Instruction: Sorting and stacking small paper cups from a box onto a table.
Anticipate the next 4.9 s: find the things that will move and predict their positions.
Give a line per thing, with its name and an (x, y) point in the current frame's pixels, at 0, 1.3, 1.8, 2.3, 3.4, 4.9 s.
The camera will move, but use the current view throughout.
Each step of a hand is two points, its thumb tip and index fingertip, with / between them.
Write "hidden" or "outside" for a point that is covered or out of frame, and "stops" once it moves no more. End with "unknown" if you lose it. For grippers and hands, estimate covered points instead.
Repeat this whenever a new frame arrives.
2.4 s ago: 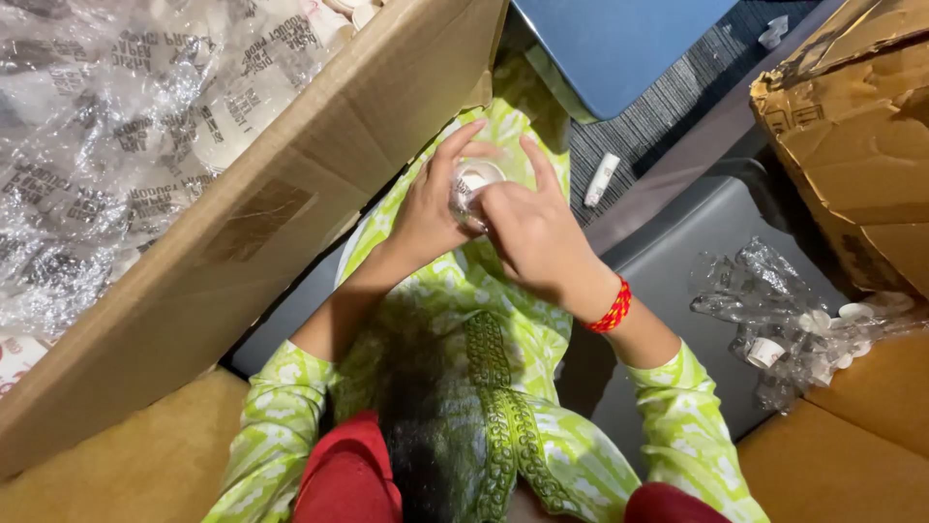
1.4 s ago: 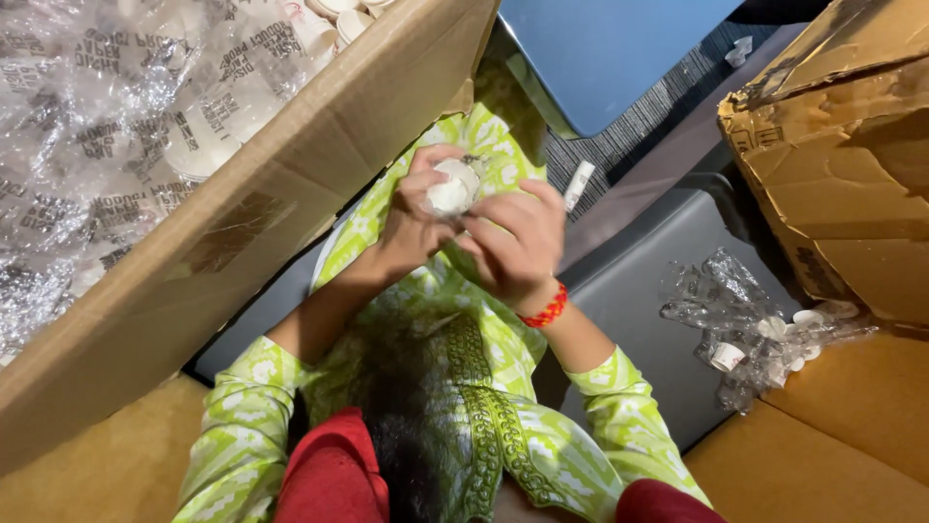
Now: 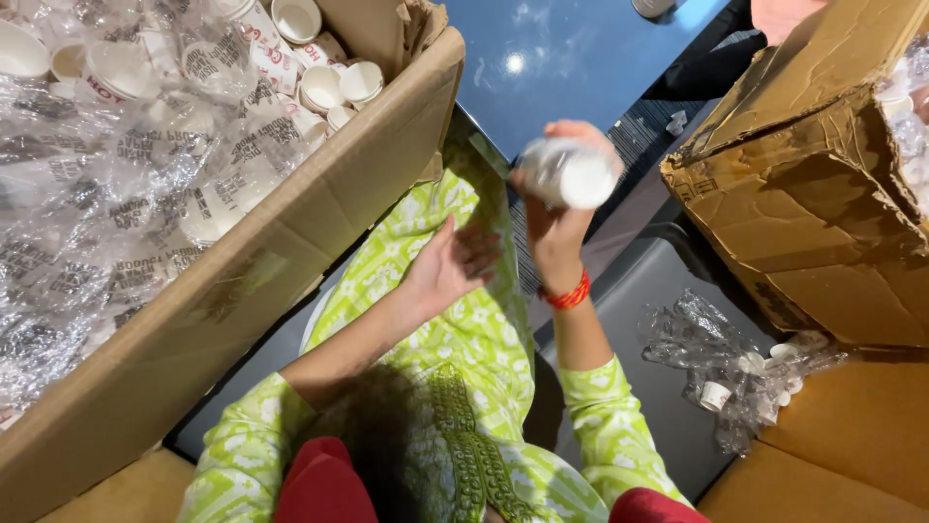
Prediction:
right hand: (521, 176)/(576, 137) (479, 141)/(502, 71) (491, 159)/(498, 61) (484, 156)/(496, 58) (487, 154)/(500, 59) (546, 119)/(589, 92)

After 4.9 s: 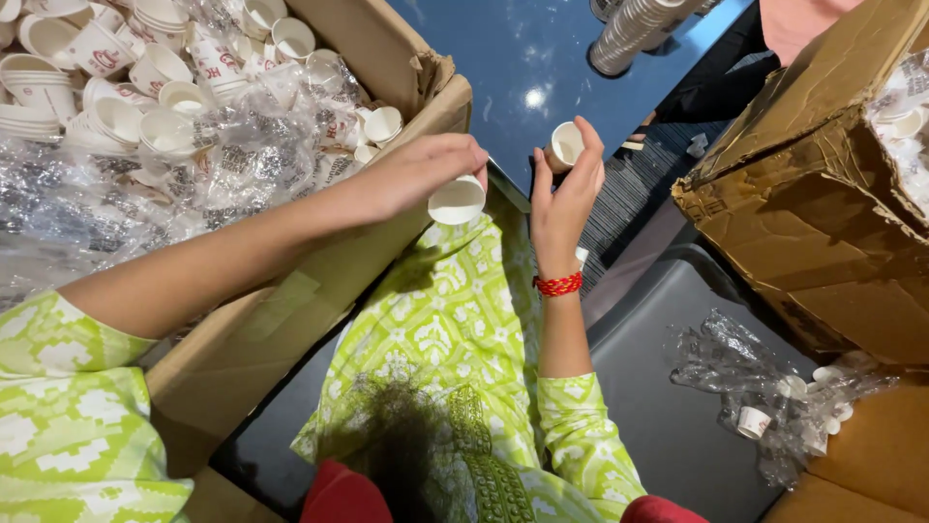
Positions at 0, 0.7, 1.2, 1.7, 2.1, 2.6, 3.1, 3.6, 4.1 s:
white paper cup with red print: (565, 145) (546, 149) (558, 153) hidden hidden hidden hidden hidden hidden
white paper cup with red print: (456, 198) (463, 159) (501, 176) (563, 140) (558, 146) (557, 145) (554, 136) (554, 136) hidden
white paper cup with red print: hidden hidden hidden hidden hidden hidden hidden (522, 191) (563, 148)
short stack of printed paper cups: hidden hidden hidden hidden hidden hidden hidden (469, 246) (469, 173)
left hand: (483, 164)/(480, 188) (478, 189)/(481, 145) (497, 192)/(522, 135) unknown
right hand: (539, 152)/(578, 124) (526, 161)/(567, 114) (476, 211)/(507, 160) (533, 144)/(558, 118) (525, 151)/(568, 135) (526, 150)/(568, 132) (523, 153)/(600, 114) (514, 209)/(552, 176) (543, 145)/(575, 126)

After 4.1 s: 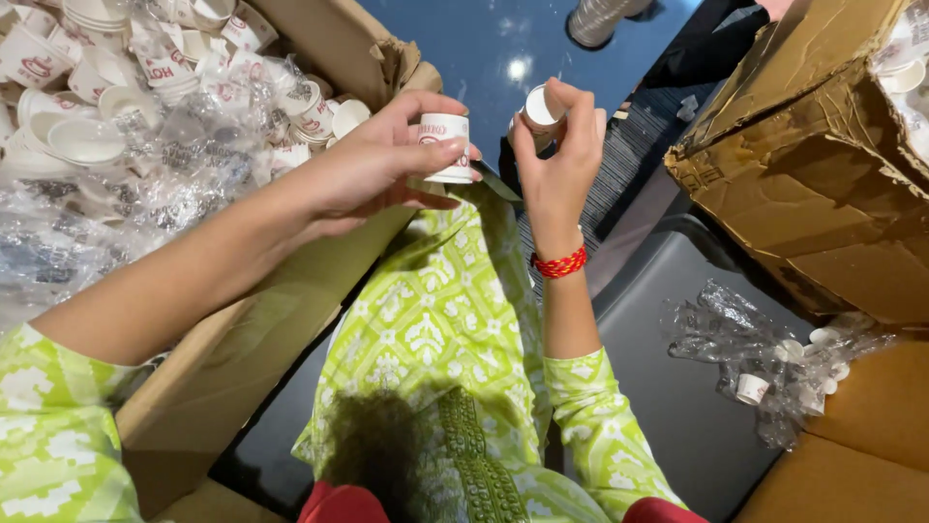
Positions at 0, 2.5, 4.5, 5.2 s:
short stack of printed paper cups: (444, 147) (564, 85) (564, 85) hidden
white paper cup with red print: hidden hidden (545, 138) (536, 167)
white paper cup printed HOT: hidden hidden (493, 130) (491, 152)
left hand: (458, 140)/(466, 114) (309, 118)/(361, 75) (518, 193)/(534, 129) (503, 212)/(524, 149)
right hand: (521, 111)/(554, 86) (492, 258)/(523, 204) (607, 98)/(637, 87) unknown

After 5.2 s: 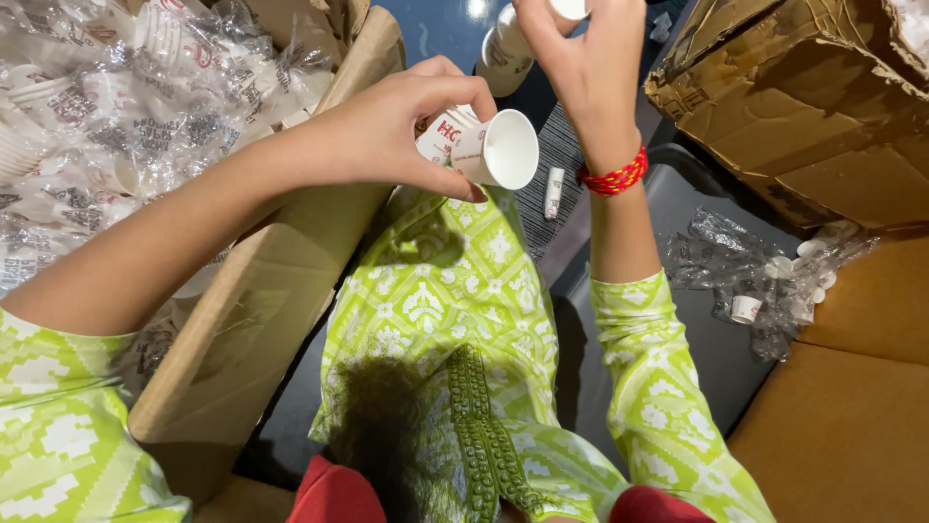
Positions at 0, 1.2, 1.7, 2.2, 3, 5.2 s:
white paper cup with red print: (496, 150) (517, 118) (554, 15) (530, 28) hidden hidden
white paper cup printed HOT: (447, 138) (446, 130) (456, 97) (463, 96) (537, 4) (491, 20)
left hand: (469, 202)/(483, 130) (464, 172)/(490, 92) (478, 135)/(454, 69) (467, 106)/(464, 64) (474, 101)/(460, 28) outside/(52, 29)

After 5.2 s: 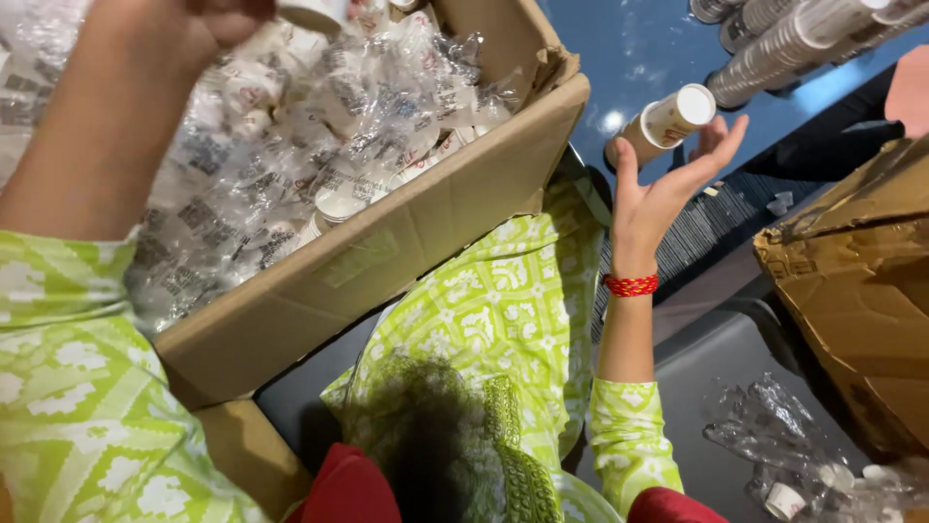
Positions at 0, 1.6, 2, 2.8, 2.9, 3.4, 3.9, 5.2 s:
white printed paper cup: (312, 13) (720, 90) hidden hidden hidden hidden (785, 104) (785, 104)
left hand: outside (690, 386)/(696, 377) (620, 343)/(626, 342) (662, 342)/(663, 324) (715, 383)/(692, 357) (747, 492)/(686, 446) (686, 417)/(750, 336) (391, 3)/outside
right hand: (607, 145)/(723, 129) (666, 67)/(729, 60) (590, 272)/(660, 159) (488, 336)/(469, 339) (478, 335)/(452, 319) (469, 281)/(461, 265) (534, 299)/(539, 273) (563, 260)/(617, 234)

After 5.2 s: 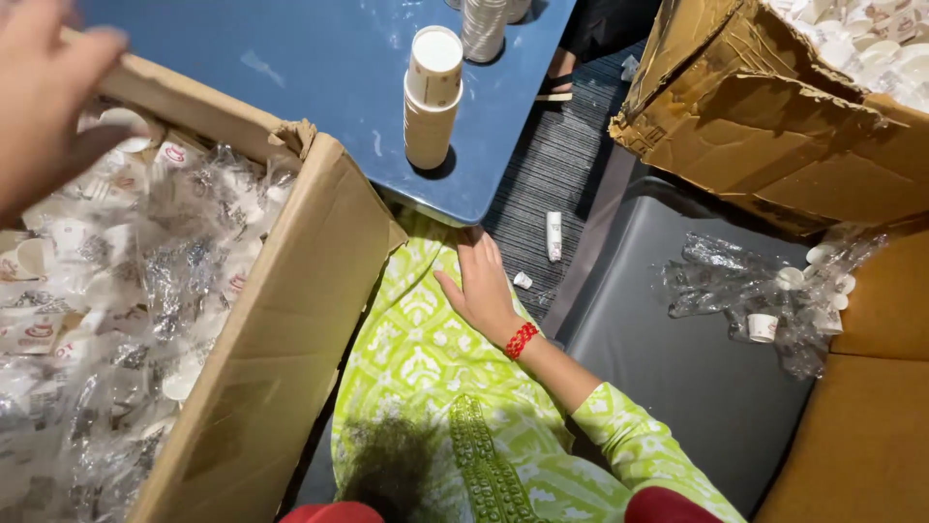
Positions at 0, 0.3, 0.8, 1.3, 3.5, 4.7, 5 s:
white paper cup with red logo: hidden hidden (76, 248) (22, 173) (165, 191) stops
clear plastic sleeve: hidden hidden hidden hidden hidden (586, 98) (505, 108)
left hand: (134, 173)/(96, 105) (126, 284)/(114, 224) (95, 270)/(94, 220) outside/(11, 184) (144, 131)/(133, 139) unknown
right hand: (437, 273)/(461, 224) (439, 275)/(459, 228) (436, 273)/(457, 227) (434, 275)/(457, 227) (284, 338)/(245, 300) (588, 148)/(587, 92) (499, 98)/(492, 47)

